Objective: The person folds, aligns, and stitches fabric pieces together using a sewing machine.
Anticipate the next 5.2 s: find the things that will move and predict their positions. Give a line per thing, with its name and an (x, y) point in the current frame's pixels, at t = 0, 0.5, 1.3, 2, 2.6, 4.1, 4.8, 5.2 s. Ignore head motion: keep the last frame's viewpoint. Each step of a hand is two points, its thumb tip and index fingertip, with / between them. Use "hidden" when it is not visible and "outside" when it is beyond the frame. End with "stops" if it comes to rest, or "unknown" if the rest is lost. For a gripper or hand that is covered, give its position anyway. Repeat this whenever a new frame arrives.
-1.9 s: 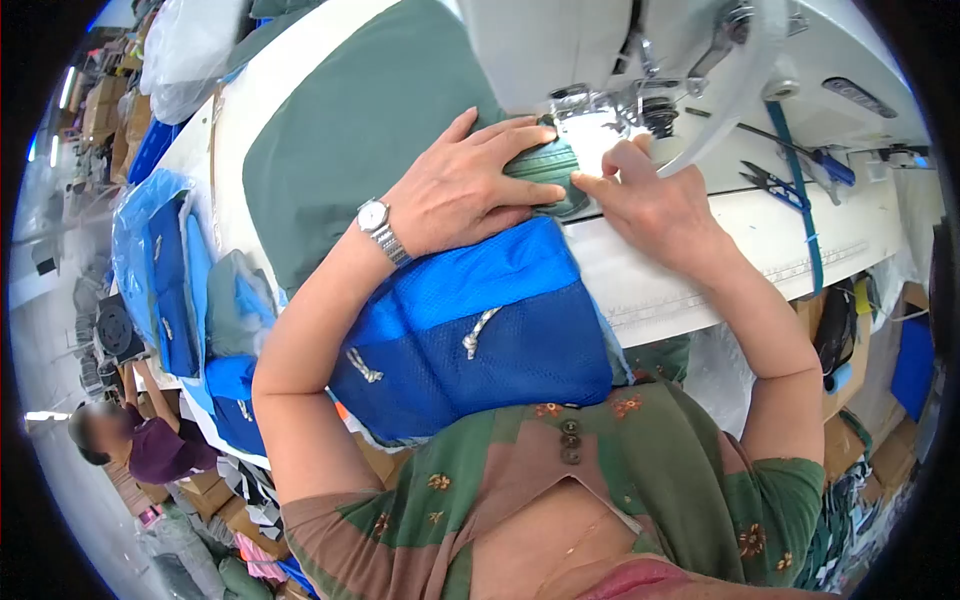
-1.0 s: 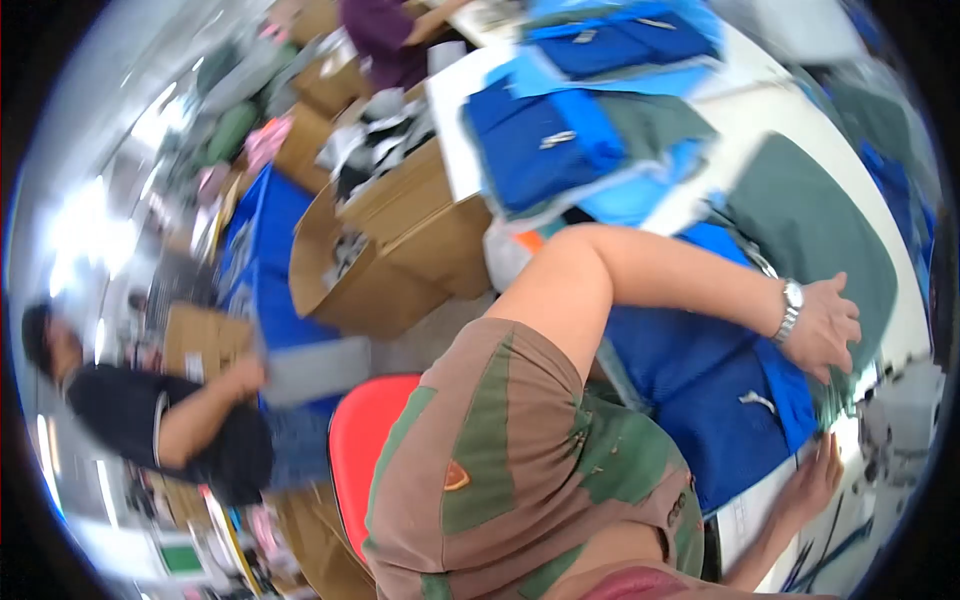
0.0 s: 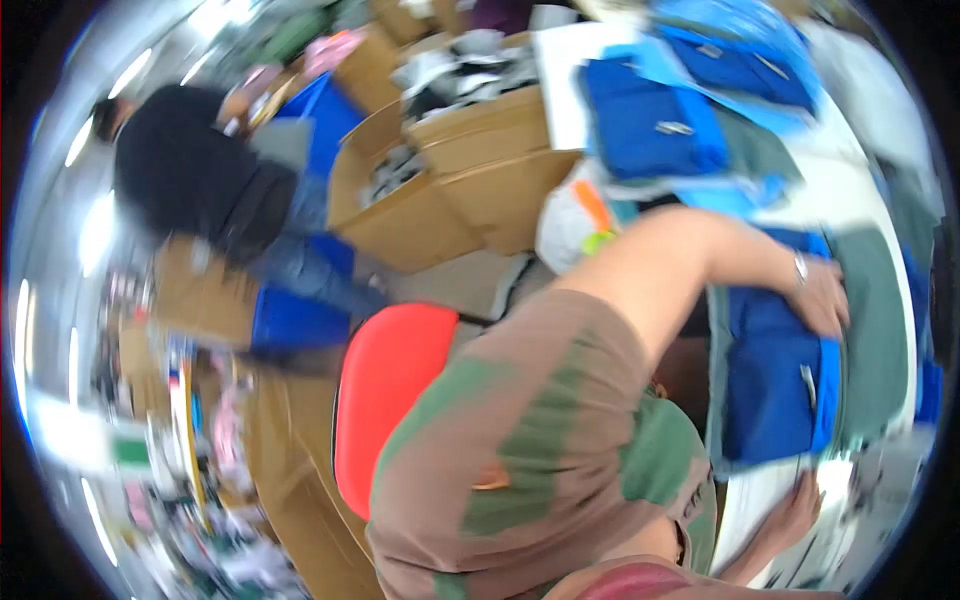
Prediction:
green and blue bag panel with light blue lining: (814, 342) (843, 372) (833, 371) (832, 369) (846, 370) (781, 339) (806, 318) (774, 297)
left hand: (822, 332)/(836, 342) (818, 452)/(830, 452) (796, 459)/(815, 460) (798, 462)/(819, 459) (813, 449)/(826, 447) (741, 408)/(750, 415) (794, 343)/(801, 340) (685, 334)/(734, 321)
right hand: (800, 492)/(811, 470) (804, 493)/(813, 480) (809, 492)/(819, 474) (814, 488)/(822, 467) (814, 486)/(823, 468) (769, 464)/(785, 439) (838, 395)/(830, 390) (838, 397)/(835, 389)

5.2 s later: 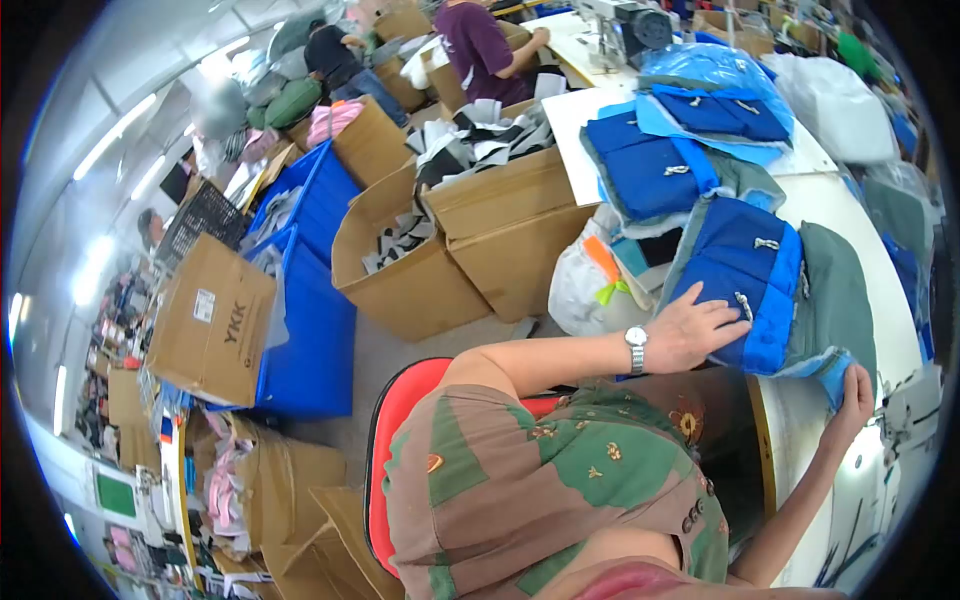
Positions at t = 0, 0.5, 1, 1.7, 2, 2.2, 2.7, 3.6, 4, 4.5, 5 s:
green and blue bag panel with light blue lining: (780, 300) (800, 290) (818, 327) (786, 361) (776, 354) (770, 351) (769, 345) (777, 340) (776, 364) (771, 373) (770, 377)
left hand: (711, 348)/(753, 324) (852, 142)/(852, 137) (868, 310)/(874, 297) (804, 305)/(820, 301) (695, 306)/(682, 324) (692, 422)/(691, 436) (709, 449)/(713, 451) (668, 289)/(668, 299) (706, 303)/(711, 308) (719, 304)/(719, 301) (717, 270)/(719, 244)
right hand: (851, 370)/(847, 365) (778, 465)/(825, 432) (812, 406)/(810, 391) (752, 488)/(735, 471) (744, 483)/(727, 477) (736, 471)/(724, 468) (748, 464)/(739, 457) (757, 491)/(757, 484) (747, 525)/(750, 518) (742, 530)/(742, 529) (726, 538)/(732, 540)

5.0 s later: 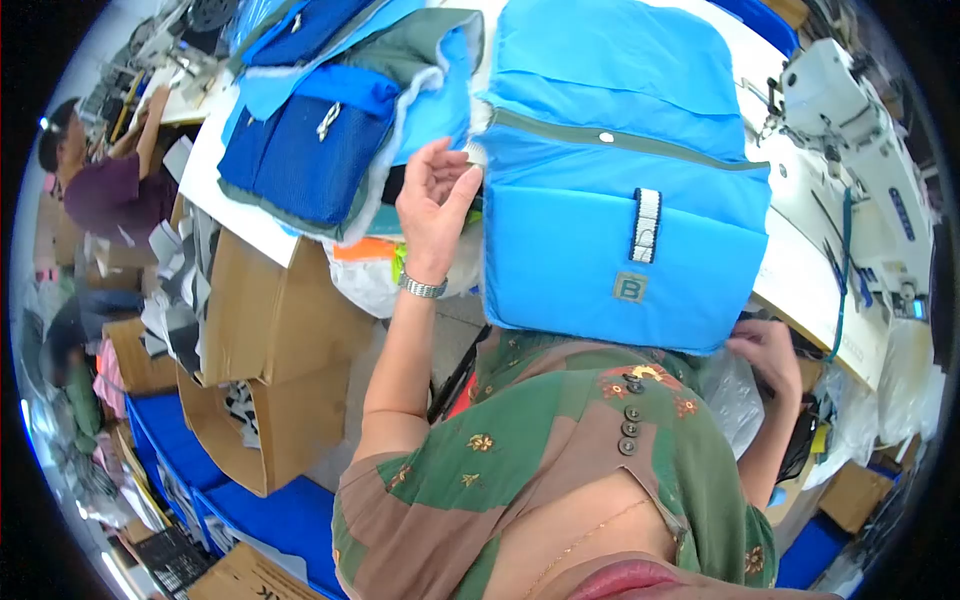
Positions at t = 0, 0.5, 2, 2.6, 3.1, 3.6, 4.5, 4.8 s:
green and blue bag panel with light blue lining: (622, 180) (640, 168) (633, 175) (618, 153) (627, 150) (680, 161) (664, 174) (631, 118)
left hand: (478, 170)/(451, 139) (486, 121)/(473, 73) (664, 272)/(679, 271) (662, 279)/(672, 277) (723, 45)/(740, 10) (768, 74)/(754, 69) (753, 70)/(739, 62) outside
right hand: (732, 343)/(737, 334) (751, 190)/(758, 164) (726, 142)/(723, 157) (724, 101)/(719, 90) (764, 149)/(769, 125) (802, 118)/(794, 111) (810, 134)/(803, 132) outside/(817, 8)

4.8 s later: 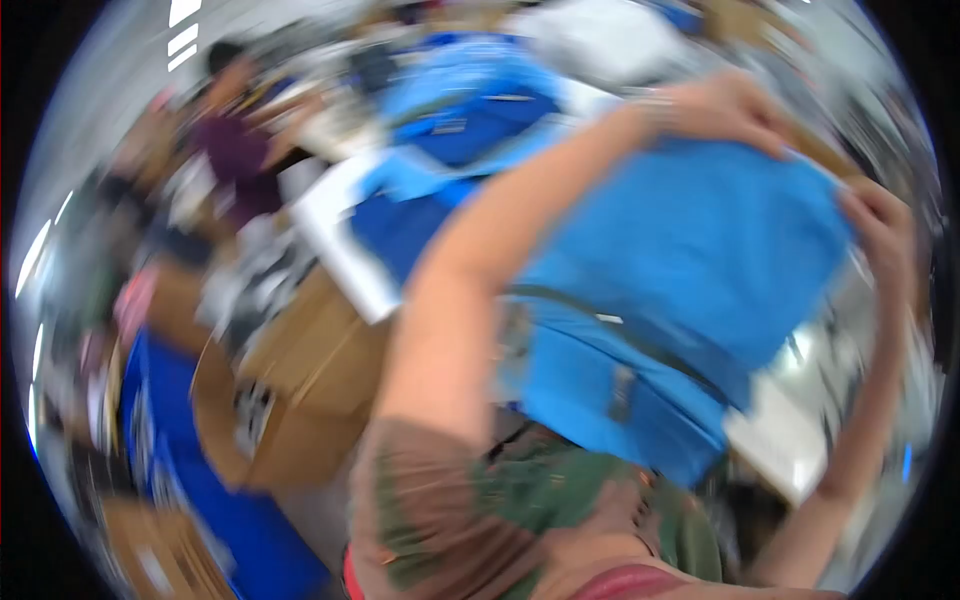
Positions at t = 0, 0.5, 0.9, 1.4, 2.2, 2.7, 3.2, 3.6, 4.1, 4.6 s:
green and blue bag panel with light blue lining: (667, 292) outside (636, 239) (689, 251) (695, 252) (704, 255) (703, 250) (704, 253) (690, 279) (707, 301)
left hand: (778, 155)/(769, 145) (730, 207)/(710, 190) (689, 357)/(687, 355) (726, 340)/(749, 336) (738, 337)/(770, 326) (743, 337)/(768, 323) (753, 332)/(768, 326) (752, 323)/(766, 322) (754, 340)/(767, 325) (754, 340)/(759, 334)
right hand: (836, 185)/(832, 194) (863, 145)/(863, 156) (748, 358)/(741, 343) (763, 360)/(763, 342) (774, 349)/(774, 336) (779, 351)/(779, 339) (790, 357)/(790, 350) (700, 377)/(707, 378) (719, 410)/(726, 409) (736, 418)/(740, 418)

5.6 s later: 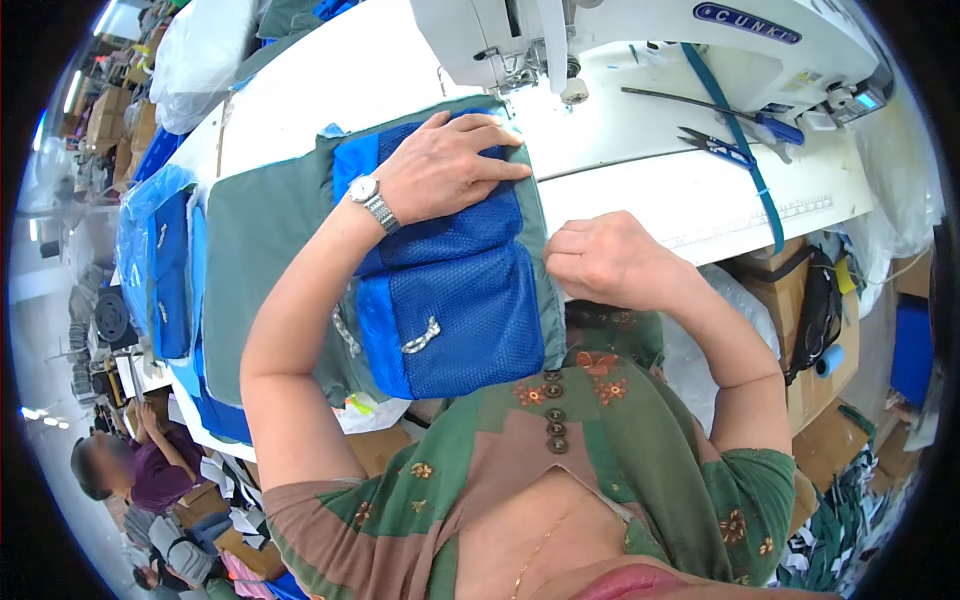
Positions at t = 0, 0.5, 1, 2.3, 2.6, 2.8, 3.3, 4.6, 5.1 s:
green and blue bag panel with light blue lining: (367, 270) (374, 261) (364, 221) (481, 196) (466, 171) (457, 180) (400, 202) (206, 263) (233, 261)
left hand: (492, 183)/(520, 170) (508, 225)/(518, 177) (485, 147)/(487, 119) (434, 151)/(463, 140) (435, 77)/(431, 55) (447, 91)/(446, 64) (403, 159)/(440, 144) (134, 317)/(119, 306) (158, 374)/(152, 339)
right hand: (567, 277)/(572, 271) (568, 240)/(575, 237) (550, 179)/(541, 169) (571, 239)/(581, 242) (570, 244)/(583, 248) (574, 252)/(583, 252) (579, 258)/(590, 252) (223, 102)/(234, 95) (298, 28)/(288, 43)

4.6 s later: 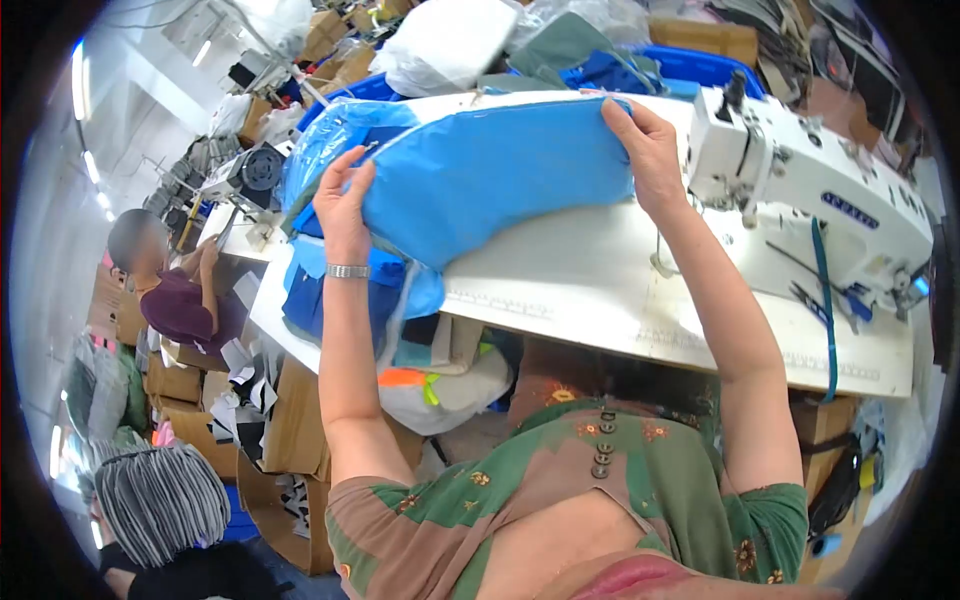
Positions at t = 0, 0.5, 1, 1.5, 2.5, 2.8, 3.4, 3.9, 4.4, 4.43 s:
green and blue bag panel with light blue lining: (487, 177) (491, 195) (487, 211) (500, 208) (477, 237) (505, 226) (550, 198) (508, 184) (547, 199) (567, 200)
left hand: (366, 164)/(354, 147) (350, 216)/(362, 192) (372, 252)/(355, 237) (433, 214)/(414, 190) (488, 228)/(486, 218) (504, 218)/(497, 210) (530, 228)/(523, 221) (512, 226)/(507, 227) (512, 188)/(506, 185) (516, 188)/(512, 186)
right hand: (600, 105)/(589, 104) (619, 93)/(602, 96) (596, 79)/(588, 76) (467, 147)/(464, 140) (439, 184)/(477, 162) (455, 173)/(491, 148) (520, 114)/(532, 125) (498, 108)/(523, 123) (495, 154)/(516, 158) (494, 156)/(521, 161)

